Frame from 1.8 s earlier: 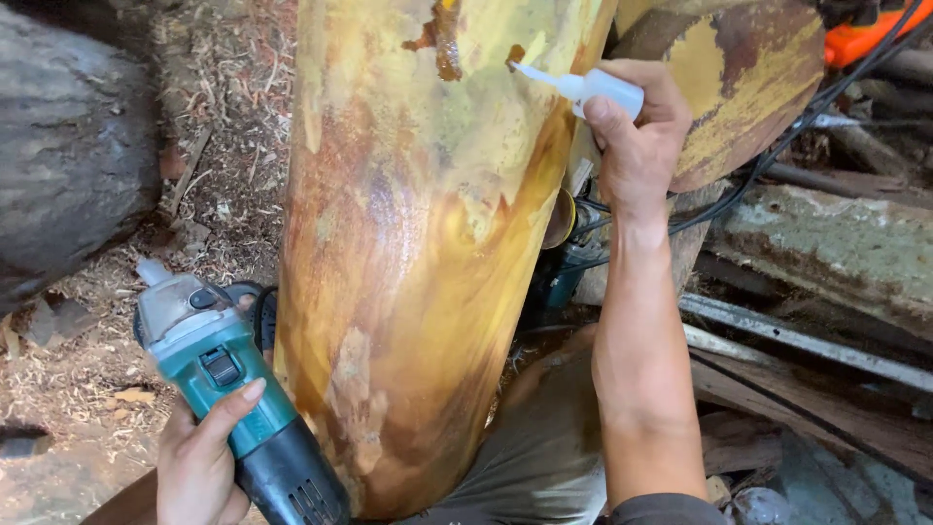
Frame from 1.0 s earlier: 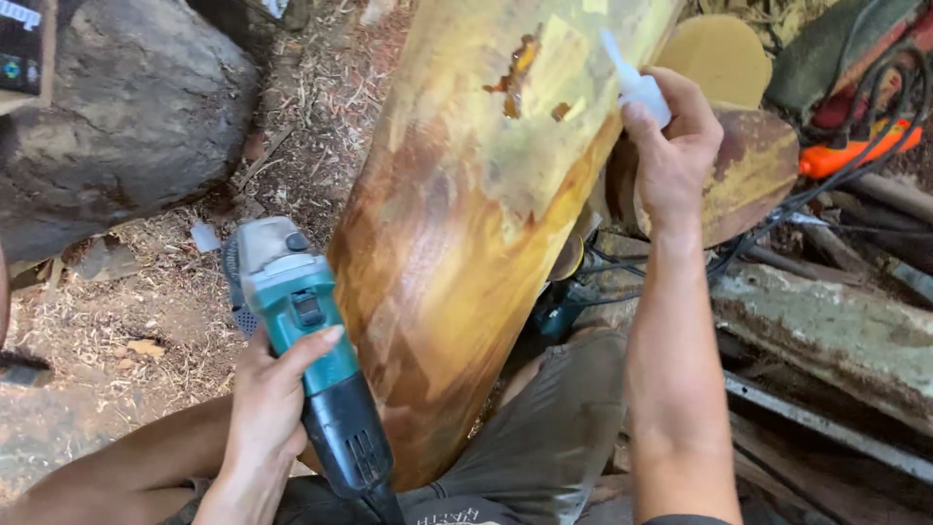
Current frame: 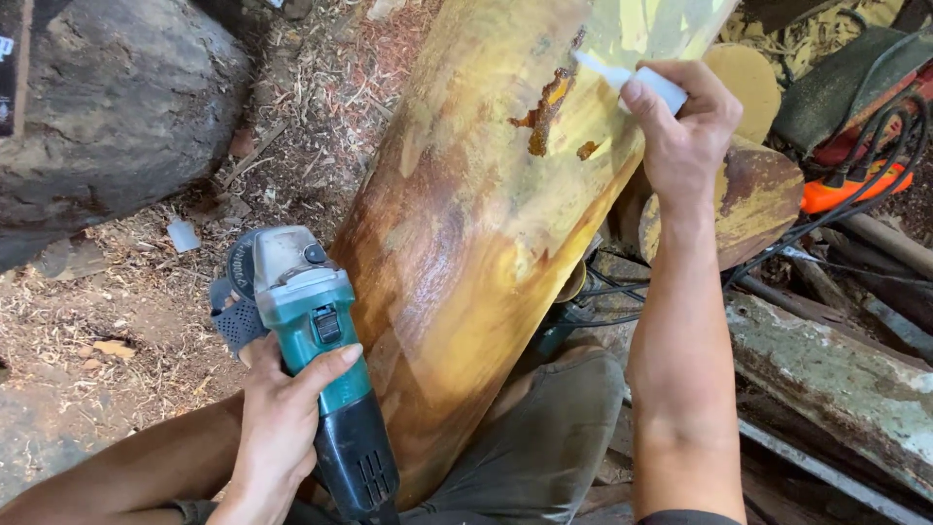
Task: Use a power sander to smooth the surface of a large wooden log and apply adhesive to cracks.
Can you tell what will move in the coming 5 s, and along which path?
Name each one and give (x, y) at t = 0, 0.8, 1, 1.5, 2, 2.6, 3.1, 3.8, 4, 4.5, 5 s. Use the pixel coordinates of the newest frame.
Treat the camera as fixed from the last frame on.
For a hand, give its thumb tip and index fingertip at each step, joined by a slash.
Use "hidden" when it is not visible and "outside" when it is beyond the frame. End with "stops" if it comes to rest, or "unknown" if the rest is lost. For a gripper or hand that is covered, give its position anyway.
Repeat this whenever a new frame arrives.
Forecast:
small white glue bottle: (649, 89) (658, 97) (665, 96) (645, 98) (621, 127) (593, 127) (585, 115) (603, 221) (606, 197) (605, 224) (591, 228)
right hand: (626, 86)/(636, 79) (657, 86)/(657, 75) (663, 93)/(659, 78) (644, 93)/(643, 84) (606, 133)/(614, 117) (573, 134)/(589, 112) (564, 119)/(583, 93) (590, 225)/(611, 204) (596, 199)/(614, 185) (593, 234)/(604, 209) (576, 237)/(588, 213)

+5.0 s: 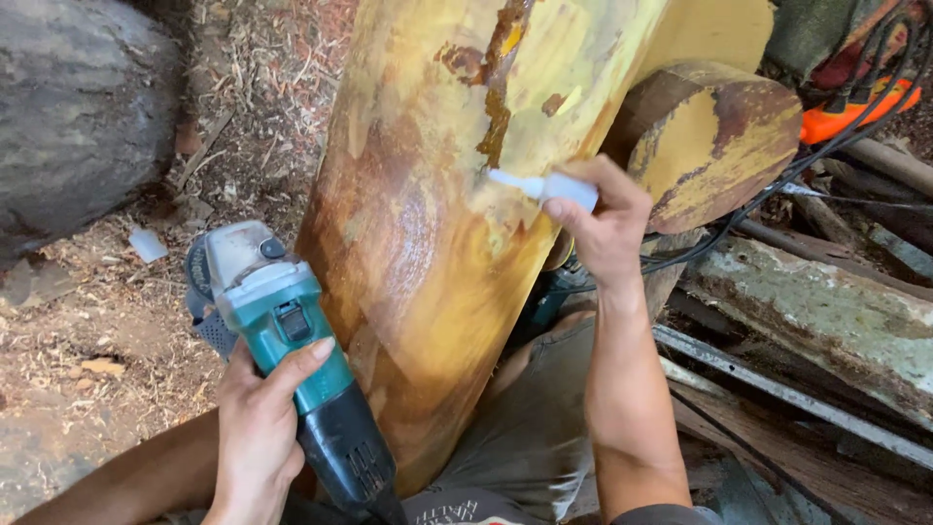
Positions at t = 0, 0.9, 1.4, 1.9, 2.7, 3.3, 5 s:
teal and black angle grinder sander: (293, 357) (290, 359) (291, 355) (292, 362) (293, 366) (307, 345) hidden
small white glue bottle: (563, 191) (656, 174) (615, 222) (507, 73) (536, 8) (477, 3) outside
left hand: (321, 345)/(299, 319) (318, 353)/(295, 325) (321, 342)/(301, 320) (320, 347)/(293, 315) (323, 354)/(298, 325) (341, 345)/(320, 320) unknown
right hand: (547, 203)/(559, 174) (647, 189)/(676, 160) (599, 230)/(640, 209) (489, 89)/(520, 68) (516, 22)/(541, 27) (465, 50)/(485, 22) outside

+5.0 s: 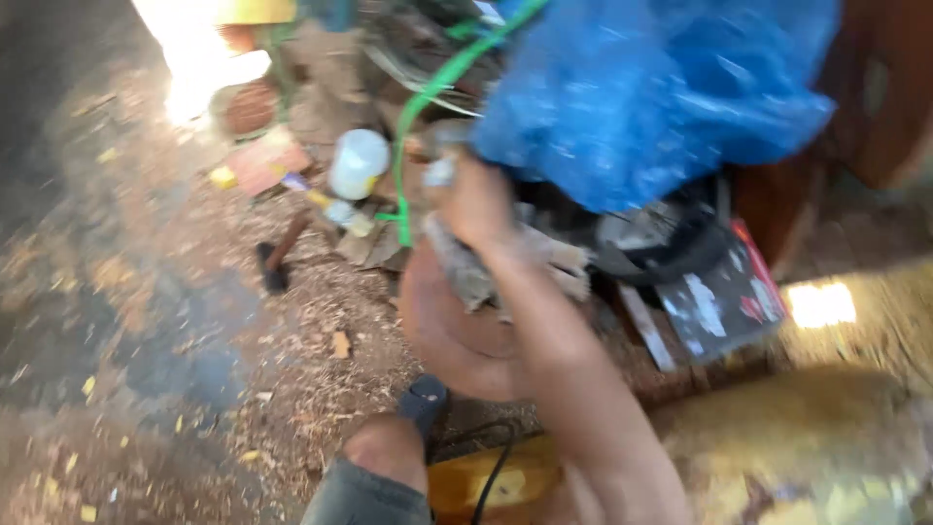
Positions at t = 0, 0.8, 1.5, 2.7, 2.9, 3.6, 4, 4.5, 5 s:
teal and black angle grinder sander: hidden (565, 514) (577, 520) outside outside outside outside outside outside
right hand: (437, 186)/(446, 159) outside outside (719, 475)/(806, 507) outside/(624, 517) (701, 511)/(734, 478) (654, 492)/(680, 455) (595, 473)/(615, 433) outside

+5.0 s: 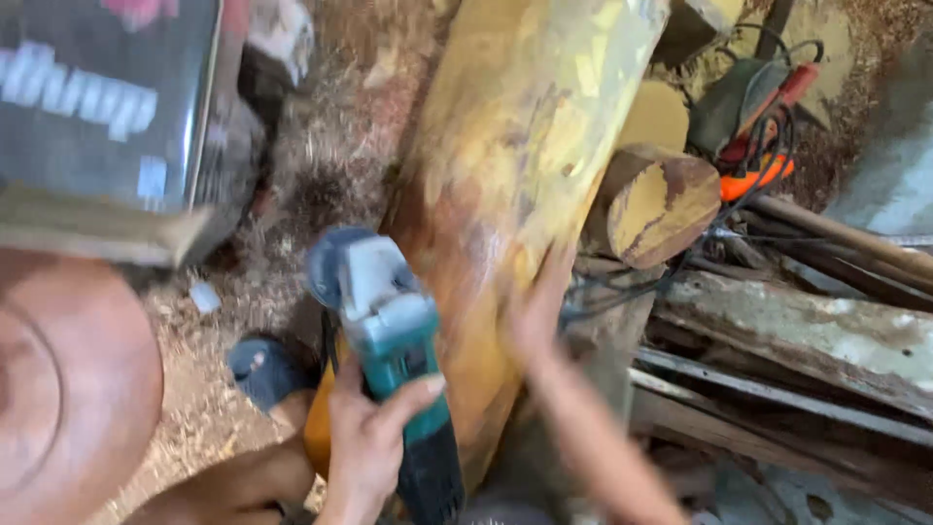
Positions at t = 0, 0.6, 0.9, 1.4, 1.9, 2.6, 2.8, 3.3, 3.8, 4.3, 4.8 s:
teal and black angle grinder sander: (399, 372) (463, 427) outside (612, 6) (530, 334) (500, 315) (525, 208) (495, 251) (507, 275) (526, 253) (498, 307)
left hand: (428, 378)/(401, 336) (465, 444)/(466, 422) outside outside/(616, 3) (497, 338)/(494, 334) (504, 308)/(503, 315) (516, 203)/(524, 220) (470, 252)/(486, 268) (499, 278)/(508, 281) (537, 228)/(530, 235) (505, 310)/(494, 318)
right hand: (543, 246)/(593, 213) (507, 368)/(504, 352) outside outside (573, 362)/(569, 329) (490, 371)/(510, 346) (516, 270)/(527, 269) (507, 301)/(530, 298) (517, 319)/(525, 309) (518, 306)/(527, 295) (494, 372)/(507, 355)

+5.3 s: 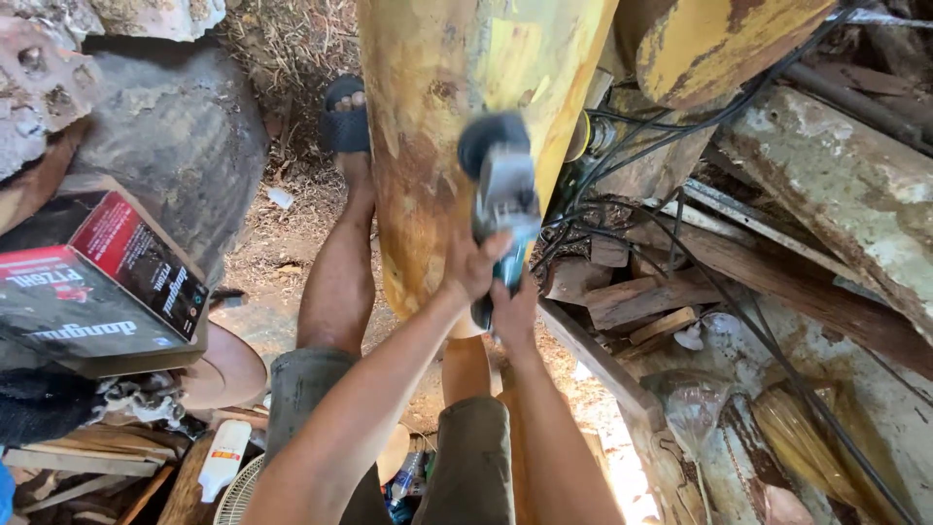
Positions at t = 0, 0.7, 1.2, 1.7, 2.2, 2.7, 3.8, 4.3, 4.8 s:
teal and black angle grinder sander: (503, 219) (447, 221) (466, 108) (513, 185) (535, 111) (498, 170) outside outside outside
left hand: (506, 240)/(510, 221) (414, 225)/(455, 212) (444, 120)/(470, 121) (552, 205)/(534, 202) (572, 108)/(551, 117) (533, 147)/(513, 166) outside outside outside
right hand: (494, 285)/(504, 265) (447, 280)/(491, 248) (462, 206)/(501, 179) (496, 252)/(492, 241) (518, 184)/(507, 180) (481, 222)/(480, 204) outside outside outside

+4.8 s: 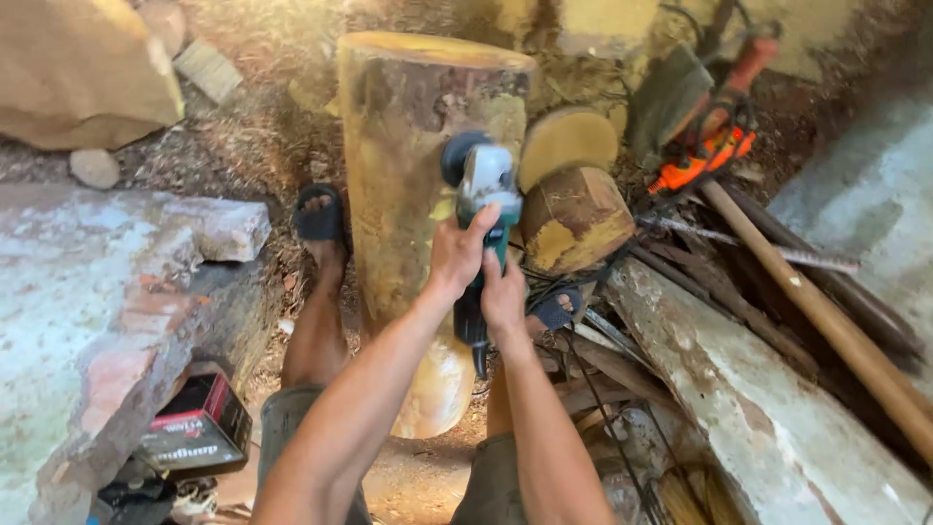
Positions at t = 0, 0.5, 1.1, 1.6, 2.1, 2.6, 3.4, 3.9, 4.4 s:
teal and black angle grinder sander: (483, 233) (453, 214) (396, 213) (373, 200) (371, 186) (336, 166) (417, 238) (450, 244) (483, 164)
left hand: (492, 208)/(489, 218) (440, 190)/(460, 206) (362, 188)/(401, 185) (334, 180)/(374, 170) (333, 179)/(376, 168) (278, 144)/(347, 142) (388, 226)/(425, 226) (444, 233)/(455, 238) (486, 143)/(491, 155)
right hand: (487, 250)/(482, 243) (453, 238)/(461, 230) (393, 243)/(432, 217) (370, 245)/(414, 201) (371, 241)/(415, 196) (340, 220)/(385, 185) (416, 290)/(443, 256) (449, 294)/(458, 276) (478, 225)/(478, 219)

